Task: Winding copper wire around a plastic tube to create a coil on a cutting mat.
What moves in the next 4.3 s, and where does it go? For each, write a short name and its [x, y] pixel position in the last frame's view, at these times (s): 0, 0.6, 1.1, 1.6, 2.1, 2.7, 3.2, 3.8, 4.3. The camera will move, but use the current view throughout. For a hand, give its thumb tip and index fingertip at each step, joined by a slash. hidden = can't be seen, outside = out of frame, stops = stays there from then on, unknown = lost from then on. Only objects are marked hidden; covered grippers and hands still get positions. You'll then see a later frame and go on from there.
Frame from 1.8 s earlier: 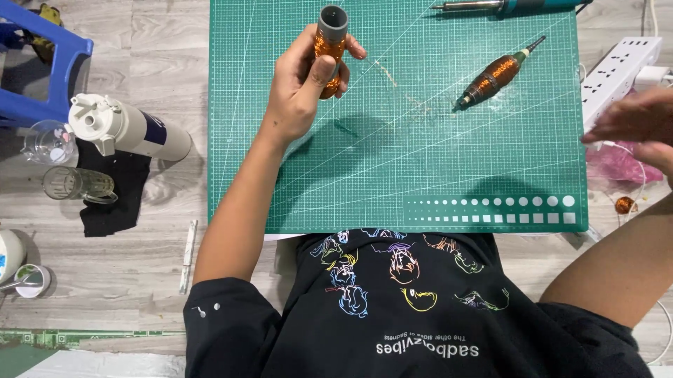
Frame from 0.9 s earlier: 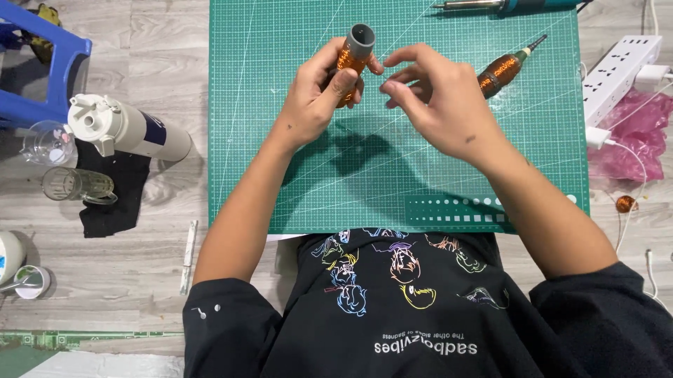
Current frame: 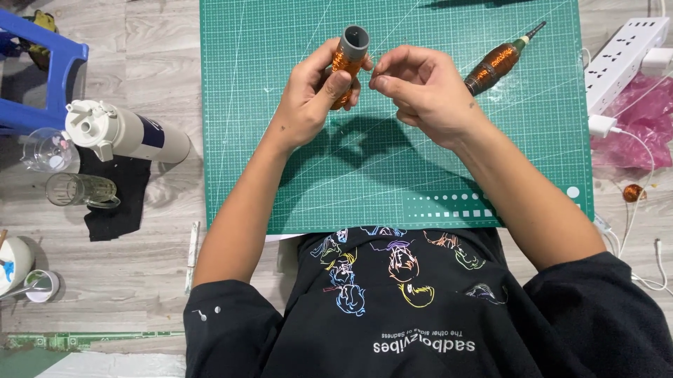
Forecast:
grey plastic tube wound with copper wire: [346, 68] [347, 68] [346, 68] [348, 67] [352, 68] [357, 69] stops
left hand: [354, 76]/[367, 58] [349, 73]/[368, 58] [349, 70]/[367, 56] [353, 68]/[368, 55] [358, 71]/[371, 58] [368, 80]/[377, 64] [373, 81]/[378, 58] stops
right hand: [379, 82]/[377, 72] [383, 75]/[380, 63] [394, 64]/[386, 51] [397, 60]/[393, 57] [397, 63]/[393, 61] [392, 73]/[390, 75] [397, 72]/[390, 67] [389, 78]/[385, 72] [385, 78]/[385, 70]

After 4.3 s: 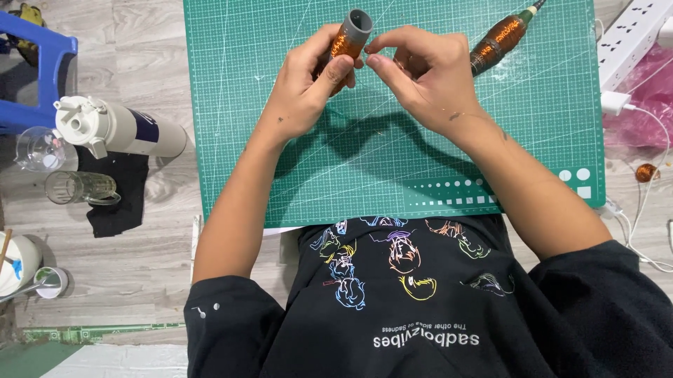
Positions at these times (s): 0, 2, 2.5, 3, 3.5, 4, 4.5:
grey plastic tube wound with copper wire: [344, 50] [42, 17] [5, 39] [94, 29] [293, 18] [303, 18] [326, 70]
left hand: [354, 61]/[365, 35] [9, 36]/outside outside [47, 20]/outside [309, 31]/outside [321, 26]/[326, 4] [350, 70]/[339, 43]

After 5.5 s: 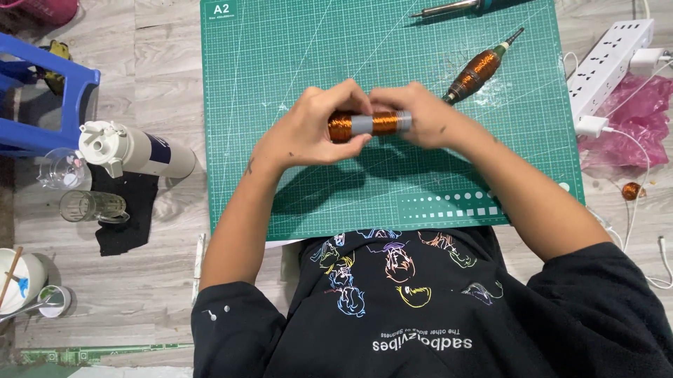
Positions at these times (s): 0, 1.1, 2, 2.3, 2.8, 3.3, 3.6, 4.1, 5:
grey plastic tube wound with copper wire: [366, 124] [368, 110] [383, 95] [388, 96] [398, 93] [403, 88] [403, 87] stops
left hand: [363, 142]/[364, 113] [363, 124]/[367, 103] [372, 119]/[374, 84] [380, 114]/[370, 63] [350, 85]/[349, 69] [363, 93]/[357, 86] [366, 92]/[364, 66] [359, 94]/[363, 62] [363, 111]/[372, 70]
right hand: [388, 124]/[377, 119] [389, 107]/[390, 114] [397, 77]/[392, 79] [408, 74]/[400, 80] [418, 67]/[406, 75] [425, 61]/[415, 69] [426, 61]/[415, 69] [418, 66]/[412, 72] [417, 62]/[412, 71]

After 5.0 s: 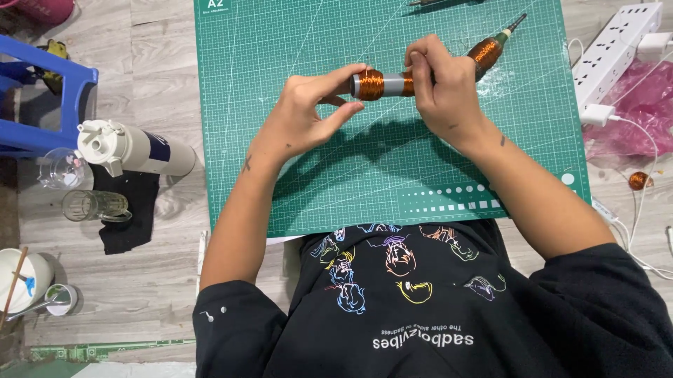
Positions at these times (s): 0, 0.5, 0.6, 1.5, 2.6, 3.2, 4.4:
grey plastic tube wound with copper wire: [393, 84] [396, 82] [397, 82] [401, 96] [394, 88] [400, 85] [394, 88]
left hand: [358, 107]/[366, 64] [364, 113]/[367, 64] [363, 109]/[368, 63] [364, 109]/[369, 76] [365, 106]/[368, 78] [370, 105]/[373, 72] [370, 108]/[373, 45]
right hand: [411, 54]/[407, 64] [418, 51]/[410, 59] [418, 51]/[412, 58] [404, 67]/[406, 87] [416, 57]/[411, 63] [423, 48]/[418, 59] [417, 56]/[412, 62]

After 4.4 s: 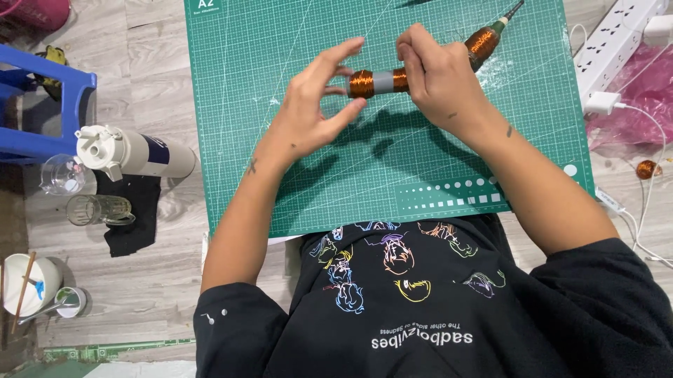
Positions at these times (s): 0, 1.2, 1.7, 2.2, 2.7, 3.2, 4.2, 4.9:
grey plastic tube wound with copper wire: [384, 82] [379, 87] [377, 104] [383, 111] [358, 78] [356, 86] [375, 102] [351, 77]
left hand: [361, 103]/[359, 39] [374, 100]/[373, 73] [371, 111]/[374, 91] [375, 119]/[377, 102] [357, 91]/[351, 65] [353, 103]/[345, 76] [372, 117]/[363, 90] [346, 97]/[338, 67]
right hand: [406, 48]/[401, 55] [396, 58]/[393, 61] [396, 77]/[393, 74] [402, 100]/[400, 103] [373, 89]/[370, 95] [377, 110]/[380, 109] [370, 84]/[371, 99] [367, 118]/[363, 121]

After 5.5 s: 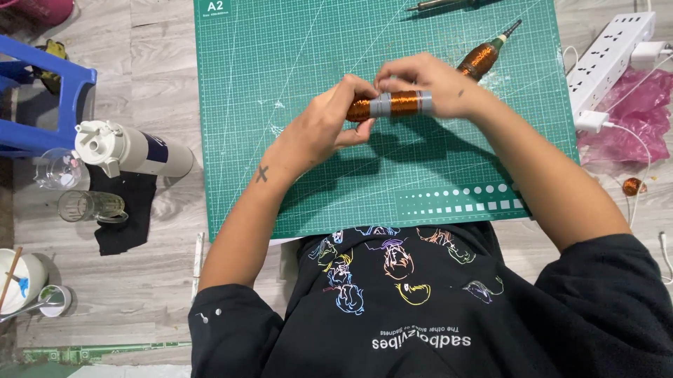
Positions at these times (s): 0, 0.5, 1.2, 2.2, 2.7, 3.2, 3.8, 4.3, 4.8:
grey plastic tube wound with copper wire: [382, 105] [387, 114] [395, 126] [380, 119] [376, 115] stops
left hand: [369, 123]/[370, 94] [370, 128]/[377, 100] [378, 142]/[384, 112] [367, 139]/[371, 103] [362, 132]/[365, 98] [359, 128]/[363, 94] [362, 130]/[364, 98] [360, 126]/[359, 95] [366, 128]/[364, 96]
right hand: [380, 82]/[380, 97] [408, 75]/[400, 83] [397, 80]/[392, 91] [385, 69]/[381, 77] [394, 72]/[389, 83] [403, 93]/[396, 100] [405, 73]/[400, 84] [401, 115]/[394, 122] [385, 135]/[380, 138]

